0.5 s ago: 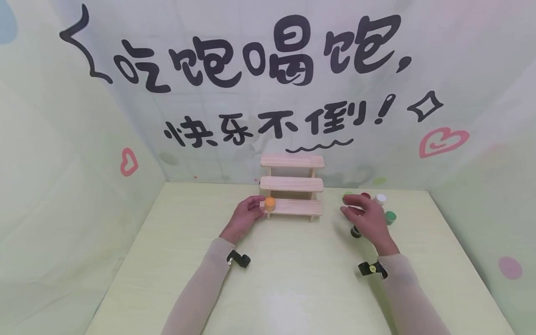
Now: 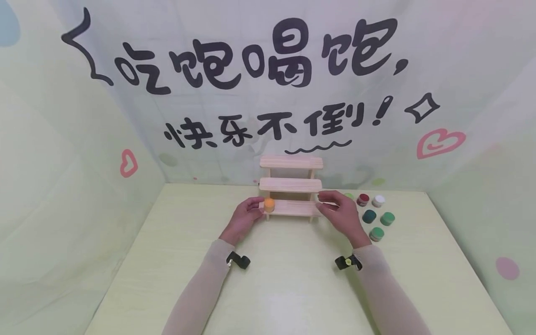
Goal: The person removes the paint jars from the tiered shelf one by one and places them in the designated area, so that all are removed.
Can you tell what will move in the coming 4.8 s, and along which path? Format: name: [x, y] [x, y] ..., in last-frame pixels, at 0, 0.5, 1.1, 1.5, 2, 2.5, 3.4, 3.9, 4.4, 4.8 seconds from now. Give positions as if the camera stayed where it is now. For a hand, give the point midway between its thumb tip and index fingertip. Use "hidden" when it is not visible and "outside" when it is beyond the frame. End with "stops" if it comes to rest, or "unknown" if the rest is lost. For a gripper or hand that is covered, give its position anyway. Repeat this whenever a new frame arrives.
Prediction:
orange-lidded paint jar: [269, 205] [269, 205] [269, 205] [269, 205] [269, 205] [277, 203] [303, 203] [318, 207] [339, 210] [352, 215]
right hand: [319, 200] [298, 198] [280, 197] [270, 201] [268, 204] [276, 203] [303, 203] [318, 206] [339, 210] [353, 214]

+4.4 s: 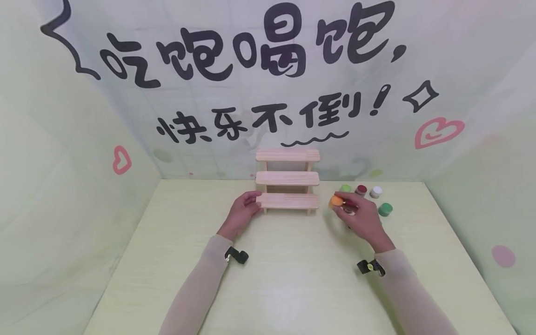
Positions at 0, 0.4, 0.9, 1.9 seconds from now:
orange-lidded paint jar: [337, 202] [350, 206] [370, 211] [397, 221]
right hand: [336, 202] [351, 206] [370, 210] [398, 220]

